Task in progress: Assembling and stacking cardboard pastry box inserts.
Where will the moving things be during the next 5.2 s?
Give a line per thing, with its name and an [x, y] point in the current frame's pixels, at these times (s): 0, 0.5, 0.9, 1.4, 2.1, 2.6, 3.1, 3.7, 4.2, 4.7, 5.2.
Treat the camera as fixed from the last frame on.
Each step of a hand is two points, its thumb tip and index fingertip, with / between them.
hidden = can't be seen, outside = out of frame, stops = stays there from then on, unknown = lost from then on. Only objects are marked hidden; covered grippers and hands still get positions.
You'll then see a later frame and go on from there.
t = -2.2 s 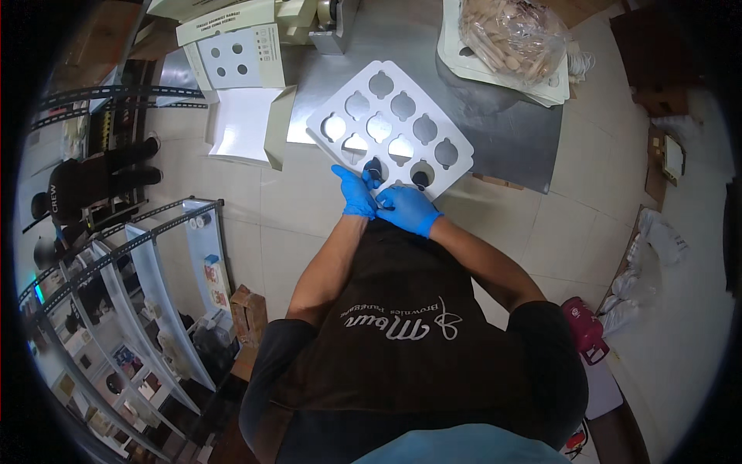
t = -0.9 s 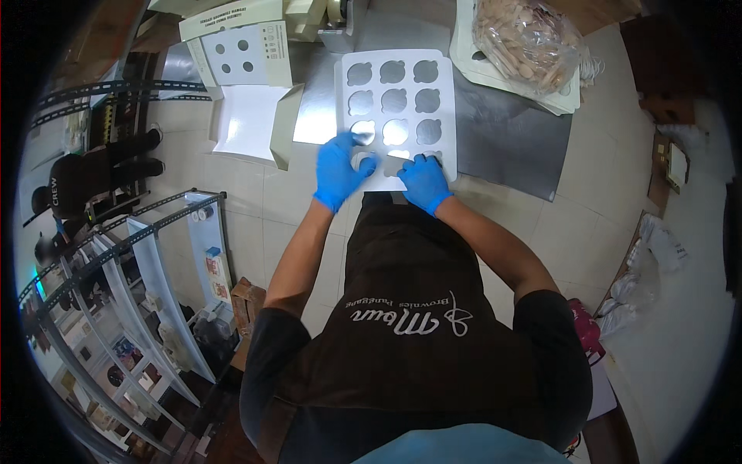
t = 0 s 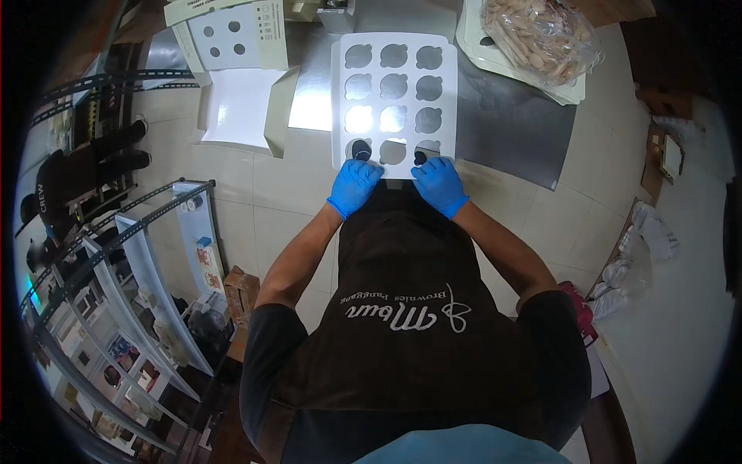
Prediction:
stack of white twelve-hole cardboard inserts: [393, 103] [393, 100] [394, 111] outside [418, 59] [419, 60] [416, 59] [417, 59] [409, 64] [413, 61] [423, 61]
left hand: [373, 181]/[383, 169] [372, 171]/[377, 167] [361, 186]/[371, 173] [391, 108]/[402, 101] [397, 133]/[404, 122] [396, 133]/[404, 122] [378, 126]/[386, 117] [369, 118]/[376, 111] [393, 127]/[397, 126] [402, 119]/[397, 116] [392, 123]/[388, 114]
right hand: [418, 178]/[418, 174] [418, 169]/[418, 170] [419, 188]/[424, 186] [482, 126]/[480, 120] [433, 135]/[429, 130] [432, 132]/[432, 131] [430, 131]/[428, 127] [429, 130]/[428, 124] [422, 131]/[420, 127] [408, 125]/[411, 114] [418, 128]/[424, 120]

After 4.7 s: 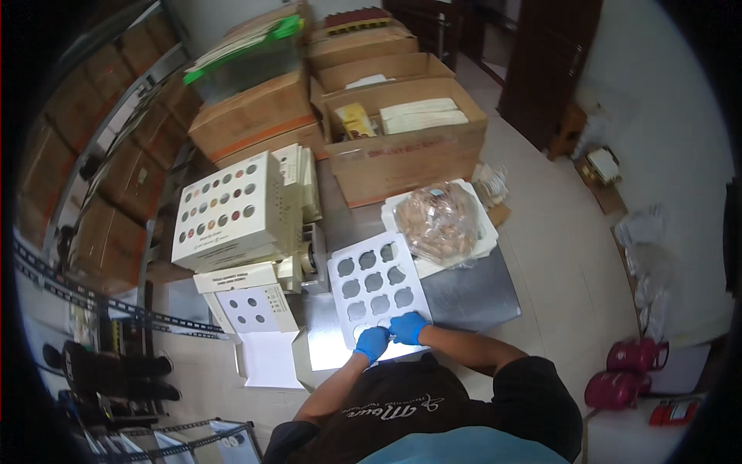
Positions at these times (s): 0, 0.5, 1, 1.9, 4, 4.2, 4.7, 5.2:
stack of white twelve-hole cardboard inserts: [377, 293] [383, 290] [385, 290] [381, 291] [371, 344] [384, 342] [384, 319] [375, 321]
left hand: [389, 339]/[386, 337] [384, 344]/[379, 339] [381, 347]/[375, 340] [390, 338]/[391, 337] [374, 379]/[366, 368] [360, 375]/[360, 364] [355, 371]/[339, 370] [364, 373]/[357, 353]
right hand: [395, 341]/[394, 332] [402, 339]/[404, 331] [406, 340]/[406, 330] [413, 339]/[412, 328] [348, 393]/[351, 385] [409, 378]/[403, 356] [406, 362]/[400, 349] [394, 362]/[394, 361]

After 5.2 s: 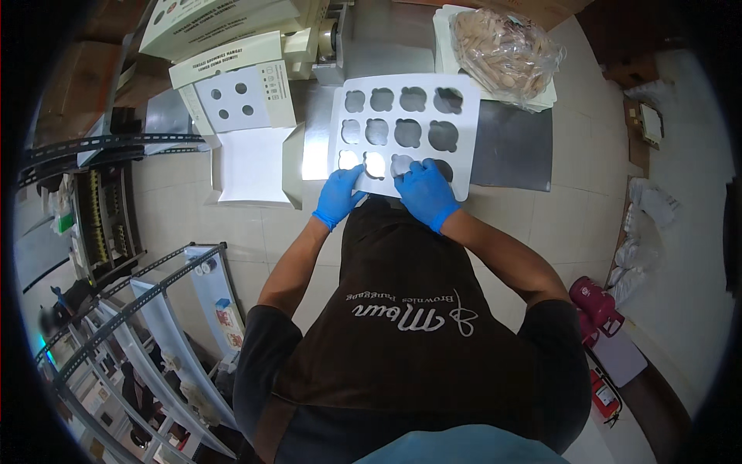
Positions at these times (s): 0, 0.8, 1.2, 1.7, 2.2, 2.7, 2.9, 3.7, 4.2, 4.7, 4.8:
stack of white twelve-hole cardboard inserts: [394, 132] [412, 118] [410, 118] [411, 120] [410, 120] [409, 121] [409, 117] [410, 120] stops
left hand: [363, 194]/[361, 168] [389, 175]/[387, 164] [389, 175]/[386, 163] [404, 176]/[409, 168] [384, 176]/[389, 168] [365, 178]/[373, 167] [364, 170]/[372, 161] [405, 174]/[410, 169] [422, 174]/[423, 171] [425, 173]/[424, 167] [414, 177]/[412, 171]
right hand: [406, 189]/[406, 187] [432, 175]/[428, 165] [430, 174]/[426, 169] [429, 178]/[427, 175] [429, 173]/[425, 173] [427, 175]/[424, 174] [425, 170]/[423, 169] [450, 175]/[447, 169] [456, 178]/[450, 173] [451, 167]/[449, 165] [450, 170]/[448, 167]

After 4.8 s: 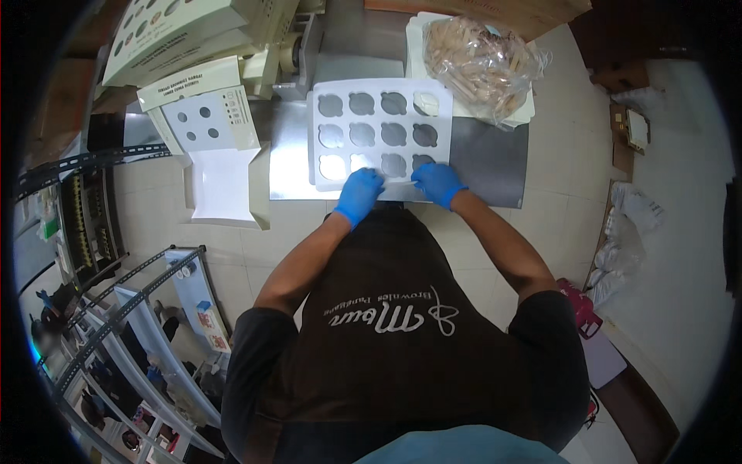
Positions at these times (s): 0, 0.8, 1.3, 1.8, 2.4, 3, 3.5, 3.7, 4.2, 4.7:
stack of white twelve-hole cardboard inserts: [378, 135] [378, 131] [376, 130] [363, 168] [393, 173] [370, 117] stops
left hand: [381, 189]/[378, 183] [353, 186]/[354, 178] [338, 176]/[336, 171] [324, 190]/[342, 188] [333, 176]/[342, 180] [359, 193]/[364, 178] [357, 193]/[364, 182] [358, 195]/[366, 181] [363, 196]/[370, 184] [351, 195]/[359, 184]
right hand: [417, 181]/[416, 178] [384, 183]/[382, 180] [381, 179]/[382, 174] [351, 217]/[355, 208] [406, 247]/[406, 231] [377, 191]/[379, 180] [395, 187]/[391, 184] stops

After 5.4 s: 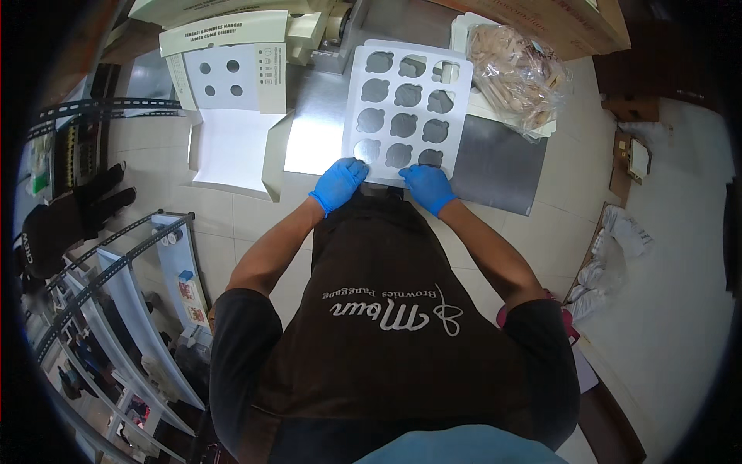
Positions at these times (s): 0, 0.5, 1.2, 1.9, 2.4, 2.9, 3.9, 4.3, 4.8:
left hand: [357, 180]/[368, 169] [362, 175]/[367, 168] [374, 171]/[375, 167] [403, 178]/[406, 172] [403, 176]/[406, 171] [390, 171]/[390, 164] [396, 166]/[395, 160] [378, 163]/[377, 159] [352, 163]/[353, 158]
right hand: [410, 179]/[402, 174] [395, 177]/[394, 174] [391, 174]/[386, 170] [421, 183]/[415, 173] [427, 181]/[426, 176] [426, 173]/[426, 170] [419, 170]/[423, 165] [407, 170]/[411, 166] [406, 176]/[411, 168]

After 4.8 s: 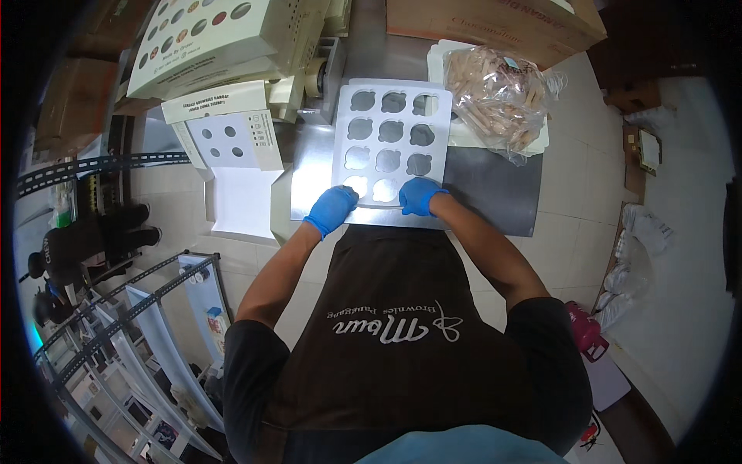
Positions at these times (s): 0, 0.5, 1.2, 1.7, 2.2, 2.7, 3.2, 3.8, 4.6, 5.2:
stack of white twelve-hole cardboard inserts: [390, 145] [392, 143] [431, 109] hidden outside outside outside stops
single white twelve-hole cardboard insert: hidden hidden hidden hidden hidden hidden outside hidden [260, 142] [263, 181]
left hand: [354, 206]/[354, 201] [355, 203]/[360, 194] [271, 174]/[251, 143] [344, 176]/[341, 166] [344, 192]/[342, 186] [283, 218]/[280, 216] [249, 224]/[254, 229] [216, 222]/[219, 224] [207, 183]/[229, 177] [219, 193]/[217, 185]
right hand: [406, 213]/[410, 205] [388, 213]/[396, 196] [496, 189]/[505, 164] [594, 13]/[600, 15] [559, 23]/[562, 13] outside [559, 6]/[562, 4] unknown

